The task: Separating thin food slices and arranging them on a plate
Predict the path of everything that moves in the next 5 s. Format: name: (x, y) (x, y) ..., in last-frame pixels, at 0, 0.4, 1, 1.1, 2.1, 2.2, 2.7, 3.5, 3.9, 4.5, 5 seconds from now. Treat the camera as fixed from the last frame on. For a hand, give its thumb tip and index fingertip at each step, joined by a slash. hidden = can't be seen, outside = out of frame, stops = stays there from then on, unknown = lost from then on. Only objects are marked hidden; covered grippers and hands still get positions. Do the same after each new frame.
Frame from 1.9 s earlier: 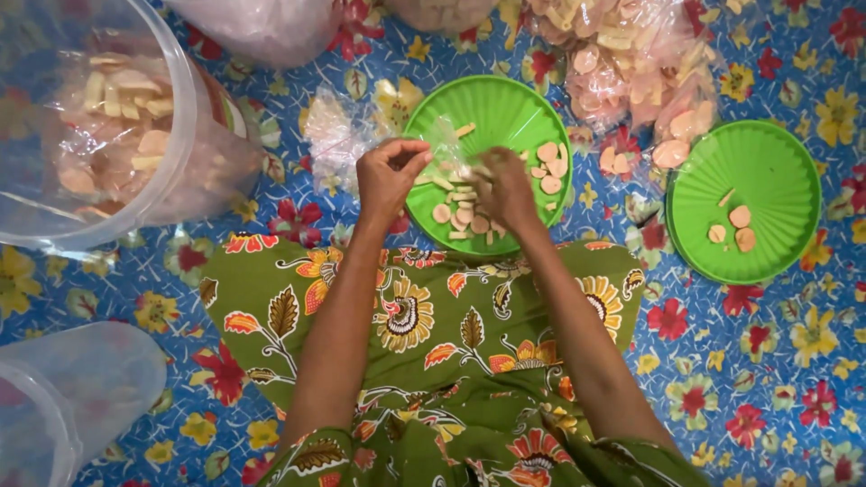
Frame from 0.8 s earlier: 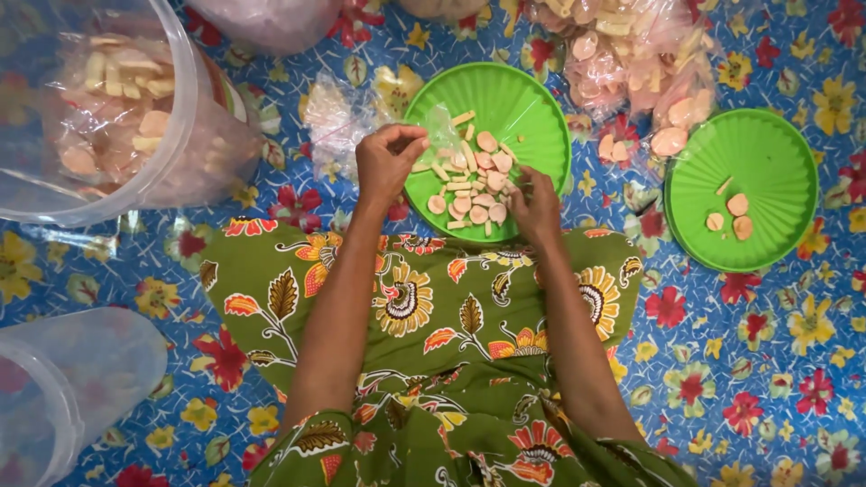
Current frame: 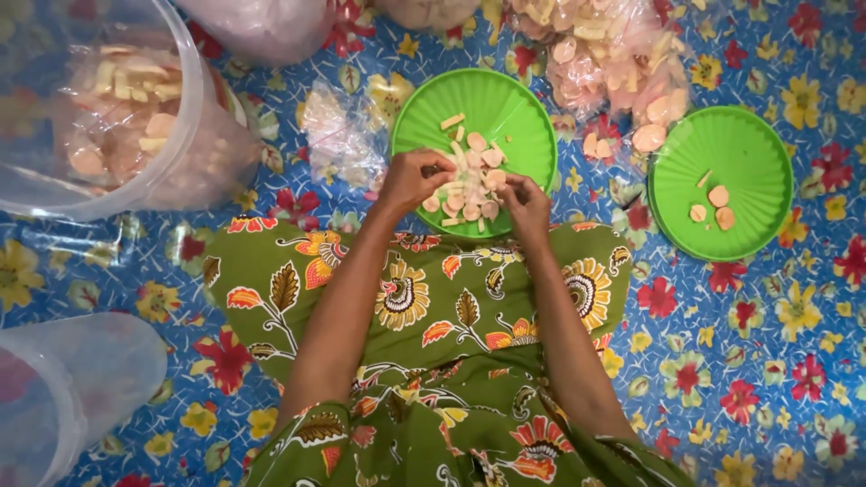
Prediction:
small clear plastic bag: (467, 176) (471, 194) (472, 198) (471, 197) (460, 165) (459, 165) (464, 168) (474, 191) (471, 190) stops
left hand: (453, 180)/(456, 167) (459, 196)/(461, 187) (462, 202)/(467, 184) (464, 204)/(468, 185) (447, 172)/(451, 152) (447, 172)/(450, 153) (449, 172)/(454, 154) (459, 199)/(464, 179) (453, 193)/(458, 174) (454, 192)/(462, 174) (465, 194)/(469, 172)
right hand: (497, 188)/(501, 177) (490, 201)/(496, 190) (494, 202)/(493, 192) (488, 204)/(493, 193) (485, 172)/(497, 152) (483, 174)/(493, 155) (488, 182)/(489, 166) (493, 200)/(499, 189) (496, 199)/(500, 191) (493, 195)/(496, 188) (481, 197)/(490, 184)

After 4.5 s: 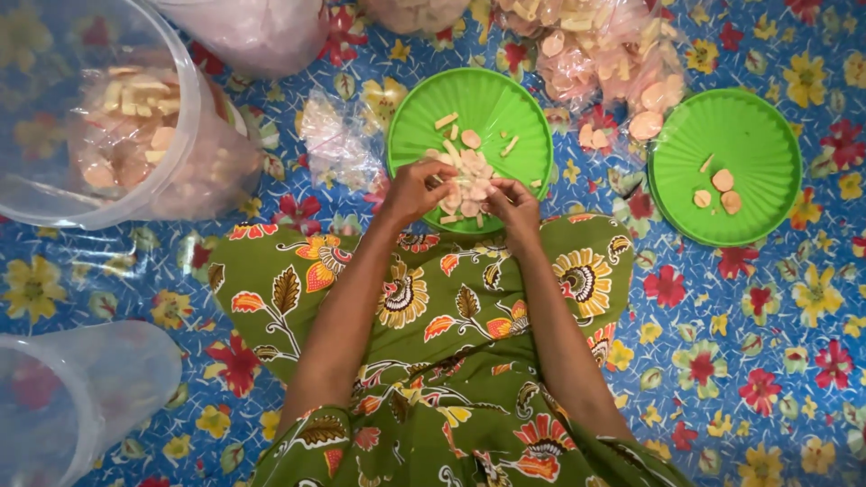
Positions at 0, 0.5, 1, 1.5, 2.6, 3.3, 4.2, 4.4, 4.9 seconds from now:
small clear plastic bag: (470, 184) (469, 180) (471, 178) (436, 150) (457, 174) (461, 175) (452, 196) (453, 195) (451, 202)
left hand: (451, 189)/(458, 170) (462, 190)/(464, 168) (465, 191)/(470, 166) (430, 156)/(425, 135) (442, 184)/(446, 163) (449, 188)/(453, 157) (453, 205)/(455, 190) (448, 193)/(447, 179) (452, 187)/(450, 180)
right hand: (491, 190)/(494, 183) (478, 192)/(487, 179) (482, 183)/(491, 176) (464, 205)/(465, 189) (481, 183)/(490, 179) (474, 182)/(482, 171) (464, 191)/(471, 184) (465, 198)/(479, 177) (460, 200)/(462, 196)

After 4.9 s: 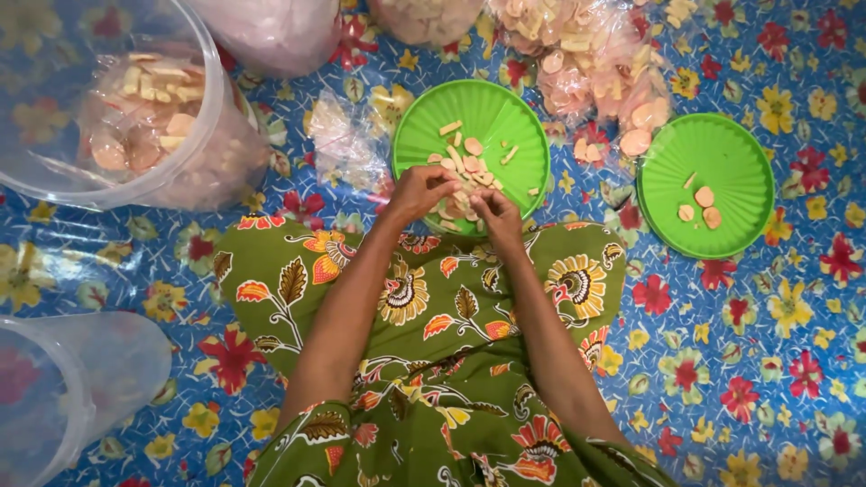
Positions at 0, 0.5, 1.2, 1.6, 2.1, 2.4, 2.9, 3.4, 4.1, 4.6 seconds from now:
small clear plastic bag: (457, 203) (454, 203) (452, 187) (449, 187) (574, 69) hidden hidden hidden hidden hidden
left hand: (459, 189)/(457, 182) (456, 189)/(452, 189) (458, 167)/(457, 179) (453, 160)/(454, 177) (424, 127)/(424, 123) (415, 131)/(417, 127) (344, 119)/(342, 112) (366, 170)/(348, 147) (351, 166)/(343, 152) (350, 155)/(343, 149)
right hand: (467, 200)/(469, 197) (463, 201)/(468, 195) (465, 191)/(468, 193) (470, 189)/(471, 194) (577, 87)/(589, 93) (631, 64)/(617, 63) (497, 194)/(497, 185) stops

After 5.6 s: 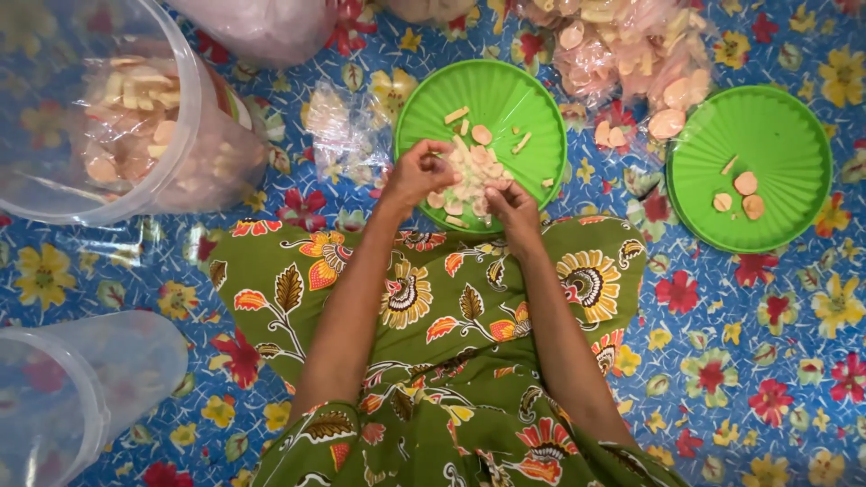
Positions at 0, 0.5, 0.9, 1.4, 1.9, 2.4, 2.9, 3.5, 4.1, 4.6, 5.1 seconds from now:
small clear plastic bag: (471, 176) (465, 194) (466, 191) (467, 188) (465, 176) (461, 181) (470, 197) (468, 202) (458, 212) (464, 196) (467, 192)
left hand: (456, 178)/(447, 148) (454, 181)/(449, 160) (452, 194)/(452, 183) (458, 194)/(450, 175) (439, 162)/(433, 155) (439, 163)/(441, 144) (473, 196)/(469, 191) (465, 196)/(456, 194) (439, 201)/(447, 193) (452, 211)/(457, 185) (457, 210)/(462, 186)
right hand: (488, 190)/(490, 186) (494, 197)/(497, 196) (495, 201)/(495, 186) (474, 219)/(475, 217) (483, 201)/(490, 194) (481, 190)/(483, 189) (466, 198)/(471, 197) (484, 199)/(481, 200) (482, 224)/(470, 218) (486, 218)/(482, 210) (484, 215)/(474, 201)

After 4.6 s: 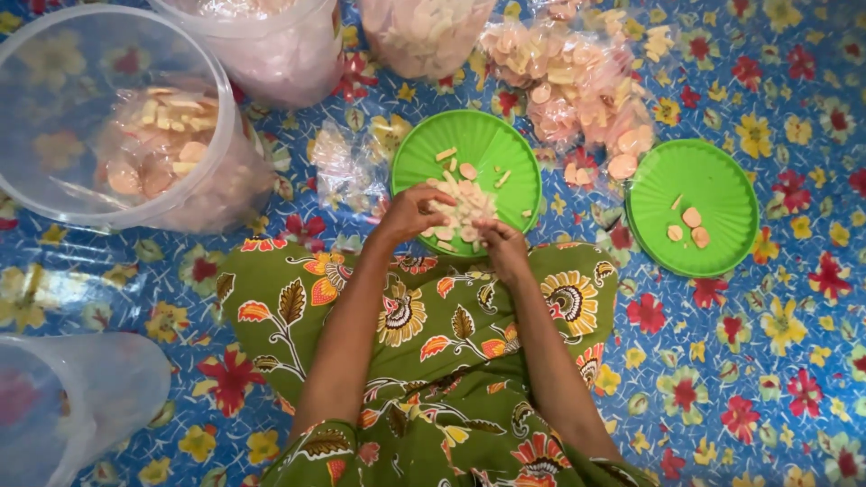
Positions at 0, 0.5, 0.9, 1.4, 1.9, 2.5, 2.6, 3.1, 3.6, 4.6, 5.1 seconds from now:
small clear plastic bag: (461, 212) (463, 211) (461, 209) (458, 198) (447, 189) (453, 199) (453, 199) (465, 217) stops
left hand: (451, 225)/(456, 202) (455, 226)/(460, 204) (455, 221)/(457, 209) (446, 202)/(446, 195) (436, 195)/(434, 188) (442, 205)/(440, 196) (442, 206)/(441, 197) (452, 222)/(451, 216) (452, 219)/(453, 212) (465, 221)/(465, 202) (468, 229)/(467, 208)
right hand: (480, 234)/(477, 226) (478, 233)/(469, 220) (472, 231)/(465, 216) (479, 219)/(475, 206) (469, 236)/(473, 220) (466, 235)/(468, 228) (466, 235)/(468, 227) (480, 221)/(487, 212) (479, 215)/(484, 207) (477, 212)/(480, 205) (473, 222)/(481, 213)

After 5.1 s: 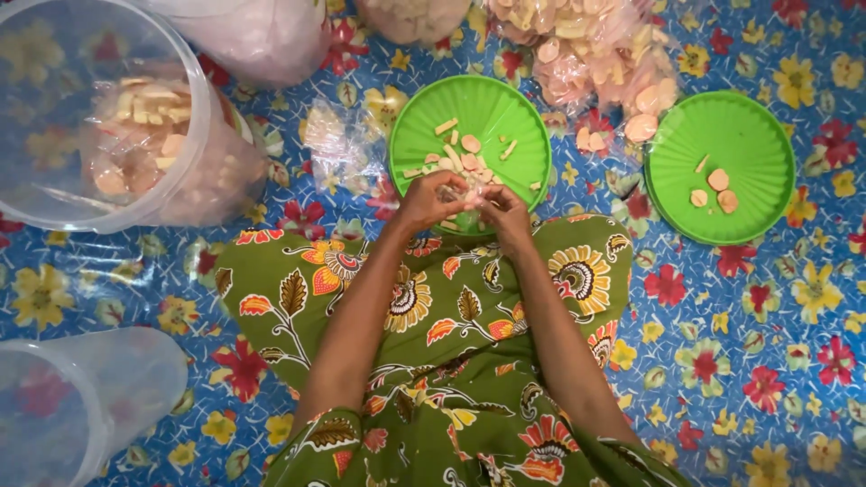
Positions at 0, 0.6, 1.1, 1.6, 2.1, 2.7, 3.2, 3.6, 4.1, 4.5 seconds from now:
small clear plastic bag: (471, 198) (472, 193) (469, 189) (474, 183) (464, 171) (458, 170) (468, 183) (469, 186) (466, 182) (460, 174)
left hand: (470, 212)/(468, 190) (460, 202)/(465, 185) (456, 201)/(459, 183) (462, 196)/(467, 179) (445, 179)/(452, 162) (447, 179)/(448, 158) (451, 195)/(456, 175) (455, 199)/(460, 178) (465, 202)/(464, 175) (453, 186)/(455, 165)
right hand: (476, 204)/(484, 193) (481, 199)/(489, 198) (485, 194)/(488, 190) (488, 189)/(491, 186) (496, 185)/(501, 180) (477, 206)/(483, 200) (486, 197)/(493, 191) (474, 203)/(485, 190) (477, 199)/(483, 188) (470, 201)/(473, 184)

